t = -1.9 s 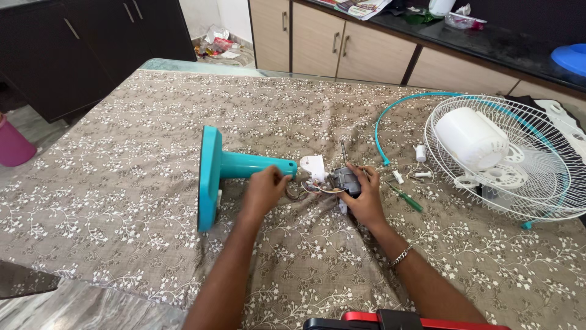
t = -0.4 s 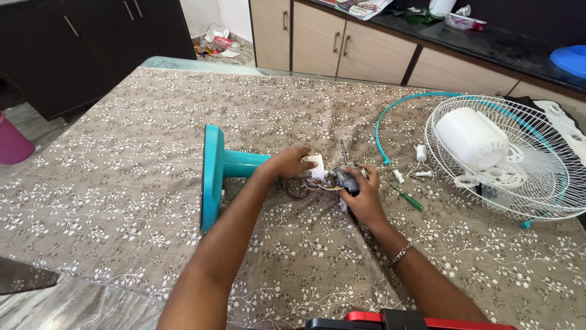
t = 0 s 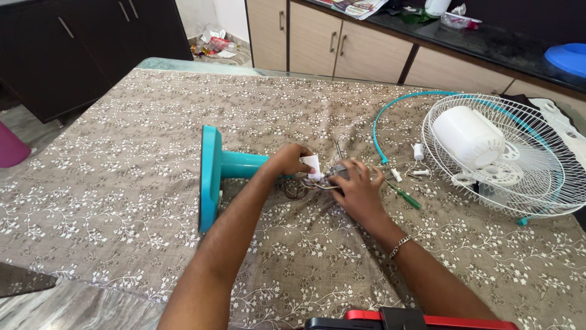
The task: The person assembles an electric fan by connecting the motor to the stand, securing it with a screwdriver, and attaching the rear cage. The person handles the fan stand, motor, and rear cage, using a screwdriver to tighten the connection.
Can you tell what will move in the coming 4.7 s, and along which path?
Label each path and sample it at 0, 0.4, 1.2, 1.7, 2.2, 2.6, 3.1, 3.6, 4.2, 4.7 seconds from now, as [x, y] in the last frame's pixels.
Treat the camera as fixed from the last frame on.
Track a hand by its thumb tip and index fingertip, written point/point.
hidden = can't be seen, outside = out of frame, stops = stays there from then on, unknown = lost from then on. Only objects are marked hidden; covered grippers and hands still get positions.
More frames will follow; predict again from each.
fan motor with white bracket and wires: [341, 176] [336, 177] [340, 181] [340, 183] [345, 180] [341, 181] [341, 186] [334, 182] [343, 181] [356, 184]
left hand: [312, 174]/[311, 160] [305, 170]/[311, 160] [311, 173]/[317, 166] [306, 182]/[311, 180] [303, 206]/[295, 171] [297, 209]/[300, 163] [299, 179]/[285, 161] [265, 176]/[251, 180] [263, 157]/[261, 159] [273, 158]/[268, 157]
right hand: [330, 194]/[332, 186] [323, 186]/[323, 177] [337, 155]/[331, 165] [321, 171]/[326, 164] [335, 165]/[347, 156] [329, 173]/[348, 157] [329, 169]/[307, 149] [303, 188]/[302, 152] [332, 187]/[344, 163] [348, 187]/[351, 164]

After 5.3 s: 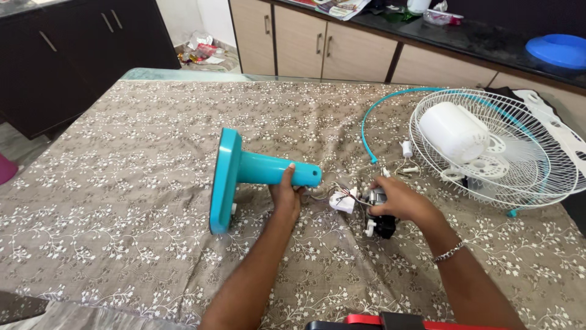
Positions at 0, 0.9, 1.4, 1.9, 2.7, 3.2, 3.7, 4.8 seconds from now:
teal fan stand: [247, 170] [229, 168] [231, 170] [236, 163] [237, 163] [231, 164] [223, 159] [242, 162]
left hand: [291, 167]/[283, 167] [272, 161]/[268, 161] [278, 171]/[268, 155] [280, 166]/[278, 160] [281, 163]/[278, 156] [268, 164]/[255, 162] [271, 163]/[236, 172] [273, 168]/[261, 169]
right hand: [370, 213]/[372, 189] [312, 205]/[319, 187] [323, 169]/[323, 172] [325, 184]/[320, 156] [317, 183]/[321, 180] [327, 183]/[318, 174] [315, 190]/[315, 180] [319, 183]/[311, 176]

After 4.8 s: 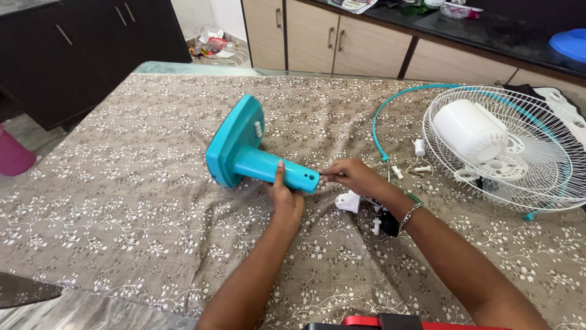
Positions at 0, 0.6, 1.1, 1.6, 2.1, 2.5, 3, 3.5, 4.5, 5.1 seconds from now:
teal fan stand: [249, 159] [251, 164] [256, 167] [258, 171] [258, 170] [256, 170] [257, 170] [258, 170] [263, 173] [269, 174]
left hand: [281, 166]/[269, 167] [285, 167]/[283, 163] [294, 172]/[285, 168] [298, 174]/[289, 169] [297, 171]/[290, 164] [294, 173]/[289, 164] [298, 172]/[293, 162] [297, 174]/[292, 165] [304, 180]/[297, 170] [311, 181]/[310, 176]
right hand: [326, 182]/[319, 174] [331, 185]/[331, 179] [350, 209]/[348, 174] [339, 191]/[333, 177] [338, 189]/[334, 175] [341, 186]/[337, 181] [331, 195]/[329, 183] [338, 182]/[343, 180] [348, 180]/[337, 172] [344, 179]/[345, 175]

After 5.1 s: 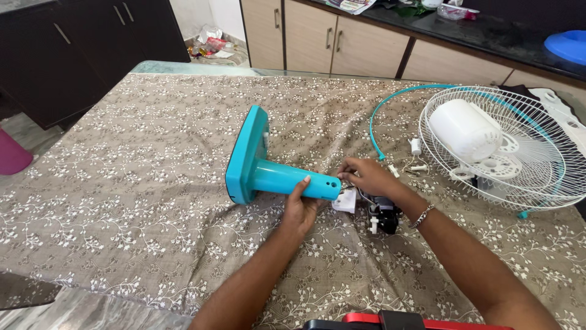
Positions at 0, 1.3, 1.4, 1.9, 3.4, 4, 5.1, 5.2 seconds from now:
fan motor with white bracket and wires: [384, 212] [384, 212] [384, 212] [384, 212] [384, 211] [371, 201] stops
left hand: [307, 180]/[307, 174] [304, 177]/[306, 169] [304, 179]/[306, 170] [305, 178]/[305, 170] [307, 182]/[309, 173] [312, 185]/[317, 177] [324, 192]/[317, 178] [324, 193]/[315, 176]
right hand: [340, 177]/[341, 173] [342, 180]/[333, 175] [339, 181]/[329, 176] [345, 175]/[339, 172] [373, 211]/[381, 191] [358, 205]/[367, 183] [335, 167]/[336, 155] [337, 172]/[335, 166]

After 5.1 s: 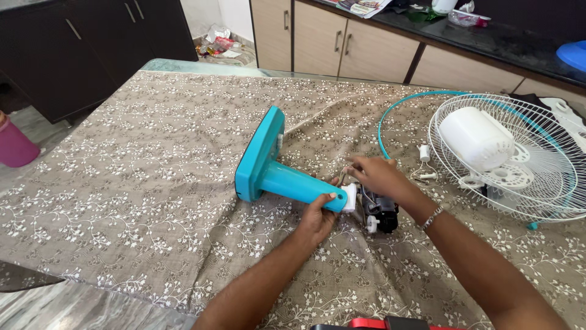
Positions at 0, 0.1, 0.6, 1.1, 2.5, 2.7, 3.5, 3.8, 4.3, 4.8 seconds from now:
left hand: [333, 196]/[326, 181] [333, 196]/[324, 179] [333, 194]/[331, 182] [331, 194]/[327, 185] [322, 195]/[319, 171] stops
right hand: [345, 171]/[346, 158] [347, 176]/[345, 170] [342, 180]/[336, 182] [340, 187]/[335, 163] [344, 210]/[348, 173] [345, 210]/[348, 173] [365, 208]/[381, 172] [427, 169]/[426, 168] [425, 190]/[424, 185] [400, 180]/[402, 166]

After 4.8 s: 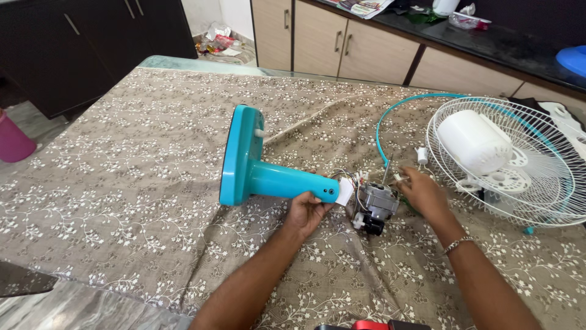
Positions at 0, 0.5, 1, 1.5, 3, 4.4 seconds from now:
bolt with white knob: [399, 177] [405, 161] [350, 181] [330, 188] [320, 189] [320, 185]
right hand: [396, 183]/[400, 168] [402, 160]/[403, 160] [354, 187]/[349, 179] [334, 194]/[335, 182] [325, 192]/[314, 189] [314, 194]/[327, 185]

